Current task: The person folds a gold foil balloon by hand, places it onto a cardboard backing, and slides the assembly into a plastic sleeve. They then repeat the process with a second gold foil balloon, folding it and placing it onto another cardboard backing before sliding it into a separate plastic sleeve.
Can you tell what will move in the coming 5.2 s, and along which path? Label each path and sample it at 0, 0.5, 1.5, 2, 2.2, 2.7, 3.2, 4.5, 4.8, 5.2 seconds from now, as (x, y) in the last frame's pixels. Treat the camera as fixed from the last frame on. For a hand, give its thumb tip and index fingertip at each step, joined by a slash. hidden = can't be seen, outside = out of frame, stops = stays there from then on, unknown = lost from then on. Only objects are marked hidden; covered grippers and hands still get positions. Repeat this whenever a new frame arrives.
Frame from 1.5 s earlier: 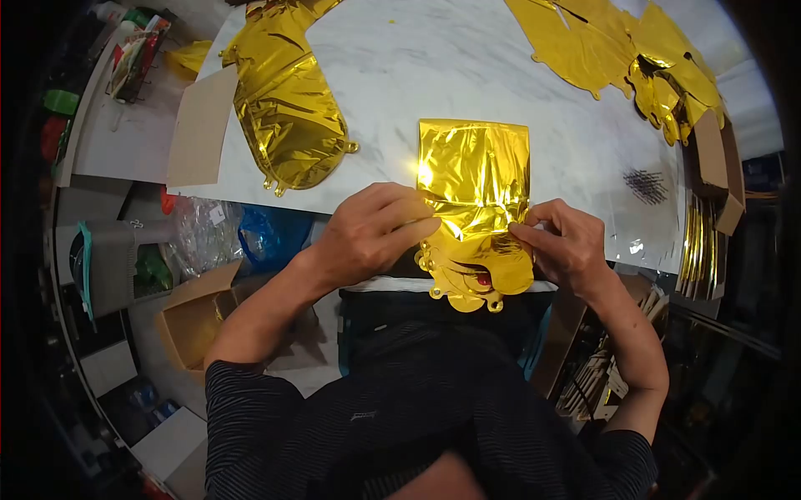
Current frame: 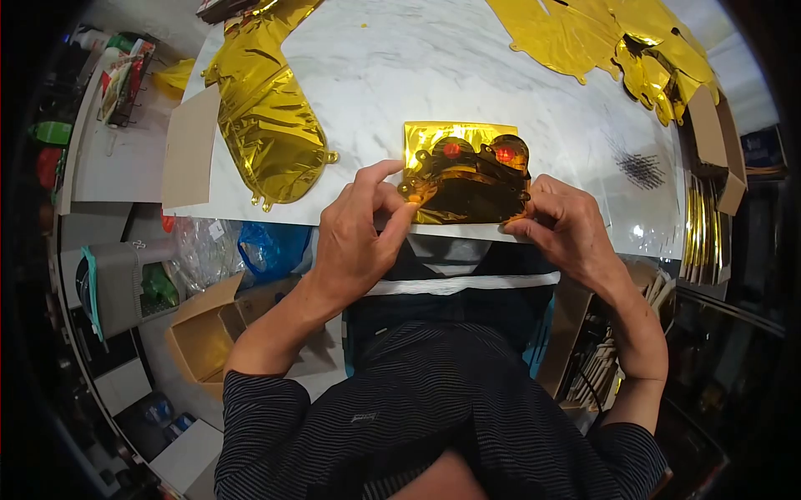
folded gold foil balloon: (466, 174) (464, 202) (467, 173) stops
left hand: (407, 208)/(398, 166) (398, 225)/(413, 205) (414, 214)/(408, 182) (415, 202)/(398, 154) (447, 263)/(450, 224) (466, 273)/(472, 207) (484, 278)/(498, 197) (477, 273)/(505, 196) (477, 274)/(505, 200) (476, 269)/(511, 208)
right hand: (513, 229)/(532, 219) (524, 235)/(519, 219) (525, 220)/(536, 217) (518, 198)/(533, 206) (515, 195)/(533, 205) (514, 195)/(534, 204) (514, 196)/(531, 206) (519, 196)/(534, 204) (560, 206)/(550, 192) (549, 243)/(521, 211)

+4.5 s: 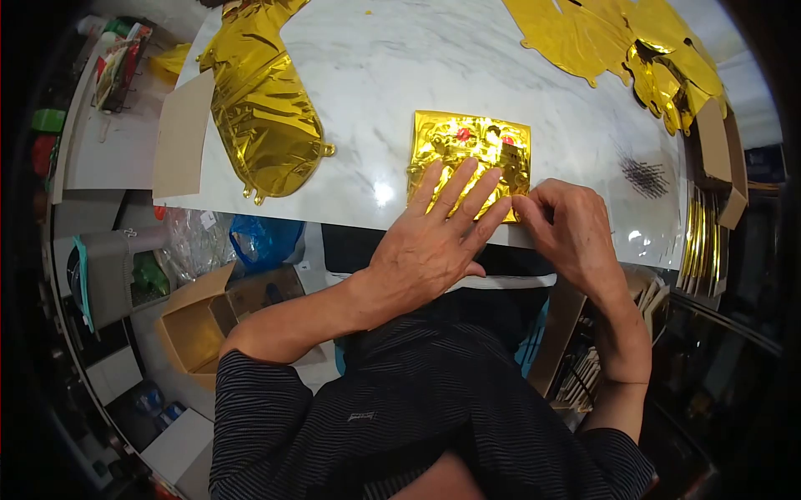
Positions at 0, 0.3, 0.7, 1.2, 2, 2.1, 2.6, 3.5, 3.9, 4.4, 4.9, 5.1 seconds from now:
folded gold foil balloon: (471, 166) (472, 167) (471, 168) (471, 166) (470, 166) (470, 167) (470, 169) (532, 206) (486, 156) (468, 143) (421, 107) (416, 99)
left hand: (476, 277)/(510, 200) (476, 277)/(510, 204) (475, 272)/(515, 212) (472, 278)/(512, 211) (469, 285)/(502, 200) (468, 286)/(500, 200) (469, 286)/(497, 199) (500, 197)/(476, 181) (454, 139)/(466, 145) (438, 128)/(452, 138) (274, 99)/(302, 102) (173, 140)/(160, 138)
right hand: (524, 200)/(538, 208) (565, 213)/(556, 198) (551, 249)/(525, 215) (532, 256)/(517, 225) (521, 245)/(515, 217) (519, 244)/(513, 216) (512, 242)/(506, 217) (589, 204)/(598, 151) (532, 176)/(498, 161) (480, 147)/(469, 133) (429, 106)/(429, 96) (422, 95)/(422, 84)

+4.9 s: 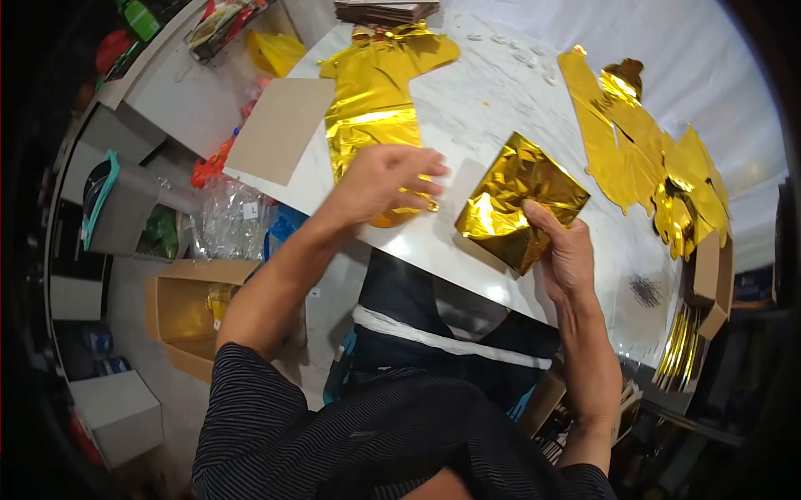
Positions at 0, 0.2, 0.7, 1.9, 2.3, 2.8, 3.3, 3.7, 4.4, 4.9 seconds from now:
folded gold foil balloon: (521, 204) (517, 196) (502, 197) (506, 202) (638, 231) (630, 248) stops
cardboard backing card: (280, 130) (280, 130) (288, 129) (257, 117) (470, 178) (545, 220) (545, 221) (550, 227) (534, 204) (534, 204)
left hand: (427, 151)/(432, 160) (284, 125)/(267, 116) (261, 127)/(251, 121) (220, 98)/(223, 95) (426, 101)/(428, 98) (508, 87)/(503, 82) (533, 194)/(526, 163) (525, 190)/(521, 176) (537, 144)/(526, 130) (549, 81)/(541, 78)
right hand: (530, 206)/(525, 196) (527, 196)/(522, 186) (512, 200)/(513, 192) (518, 208)/(516, 196) (648, 248)/(649, 220) (639, 260)/(644, 240) (634, 257)/(640, 237) (631, 254)/(635, 235) (642, 258)/(646, 238) (635, 256)/(640, 240)

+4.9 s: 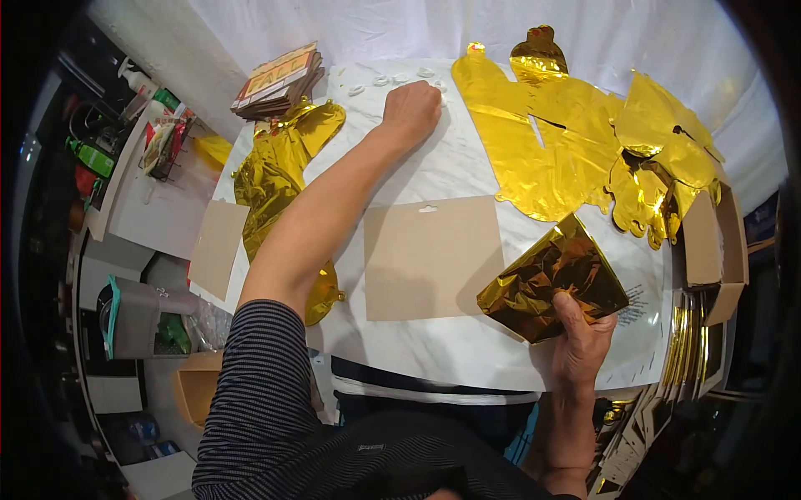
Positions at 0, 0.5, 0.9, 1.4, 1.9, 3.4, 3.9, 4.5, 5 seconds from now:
folded gold foil balloon: (553, 280) (555, 281) (553, 278) (556, 285) (478, 297) (465, 299) (474, 319) (452, 307) (446, 319)
cardboard backing card: (433, 259) (433, 259) (433, 259) (433, 259) (432, 268) (443, 281) (459, 298) (438, 296) (432, 299)
small white ribbon coil: (442, 100) (384, 171) (426, 279) (436, 282) (436, 282) (436, 282) (436, 282) (436, 282) (540, 308)
left hand: (436, 105)/(428, 106) (365, 184)/(367, 178) (403, 297)/(414, 286) (409, 254)/(399, 231) (408, 279)/(379, 241) (432, 307)/(439, 280) (439, 325)/(447, 293) (418, 318)/(422, 285) (414, 323)/(417, 291)
right hand: (561, 296)/(571, 270) (563, 297)/(571, 267) (562, 291)/(565, 273) (564, 292)/(565, 275) (481, 299)/(485, 287) (469, 299)/(477, 284) (496, 345)/(498, 345) (554, 331)/(554, 321) (549, 313)/(552, 310)

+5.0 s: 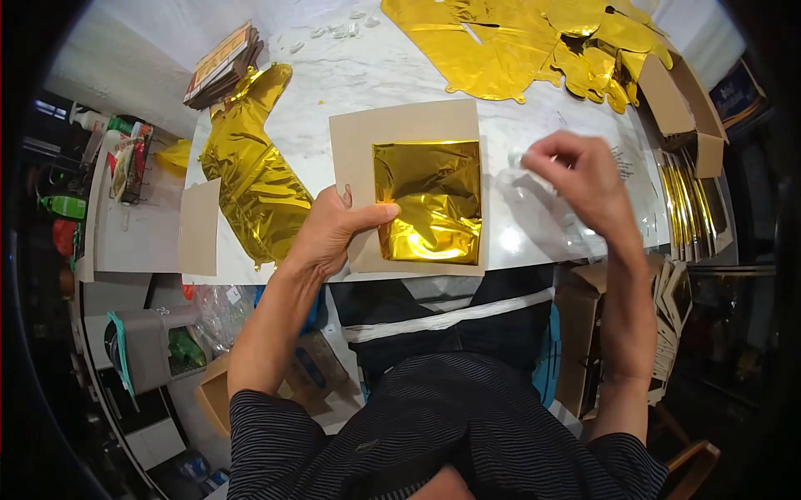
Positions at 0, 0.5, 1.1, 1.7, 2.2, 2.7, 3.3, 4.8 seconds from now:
folded gold foil balloon: (428, 201) (430, 207) (429, 206) (423, 189) (445, 207) (465, 218) (504, 219) (714, 251)
cardboard backing card: (409, 187) (410, 192) (412, 195) (407, 184) (423, 194) (451, 204) (495, 197) (710, 232)
clear plastic sleeve: (607, 179) (607, 179) (607, 179) (607, 179) (607, 179) (607, 179) (607, 179) (621, 191)
left hand: (396, 210)/(392, 184) (395, 216)/(391, 193) (399, 213)/(399, 186) (395, 204)/(394, 179) (412, 217)/(408, 189) (430, 226)/(431, 201) (446, 247)/(438, 203) (609, 207)/(607, 192)
right hand: (526, 161)/(530, 163) (484, 156)/(489, 149) (473, 199)/(481, 196) (506, 180)/(484, 168) (472, 189)/(472, 202) (487, 208)/(483, 216) (527, 218)/(517, 217) (723, 273)/(719, 255)

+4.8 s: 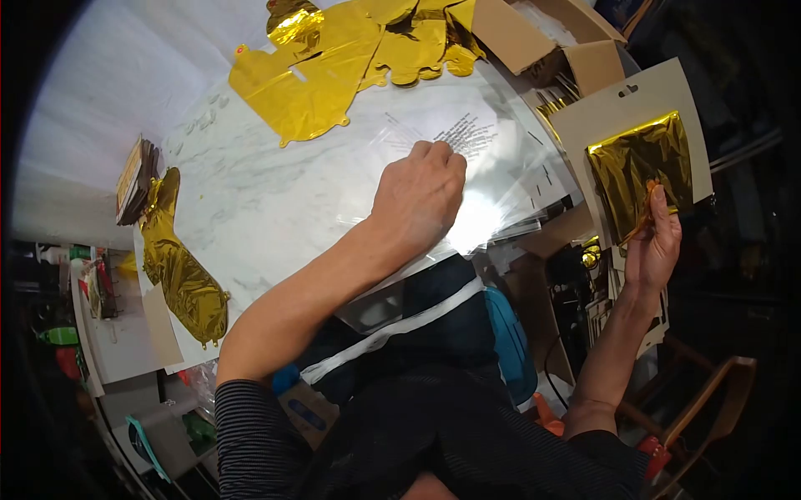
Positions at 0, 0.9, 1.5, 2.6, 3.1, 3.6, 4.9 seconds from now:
folded gold foil balloon: (640, 175) (642, 196) (411, 263) (385, 279) (388, 280) (386, 295) (368, 307)
cardboard backing card: (632, 152) (634, 175) (396, 233) (376, 263) (383, 266) (377, 281) (356, 294)
clear plastic sleeve: (461, 169) (464, 171) (265, 249) (269, 235) (265, 234) (277, 267) (285, 279)
left hand: (460, 190)/(452, 175) (392, 144)/(405, 129) (286, 264)/(282, 262) (311, 209)/(307, 206) (332, 207)/(329, 210) (321, 296)/(315, 284) (335, 306)/(326, 290)
right hand: (662, 196)/(649, 177) (661, 214)/(649, 199) (438, 276)/(436, 263) (400, 284)/(402, 275) (405, 283)/(405, 274) (399, 301)/(401, 293) (394, 311)/(390, 313)

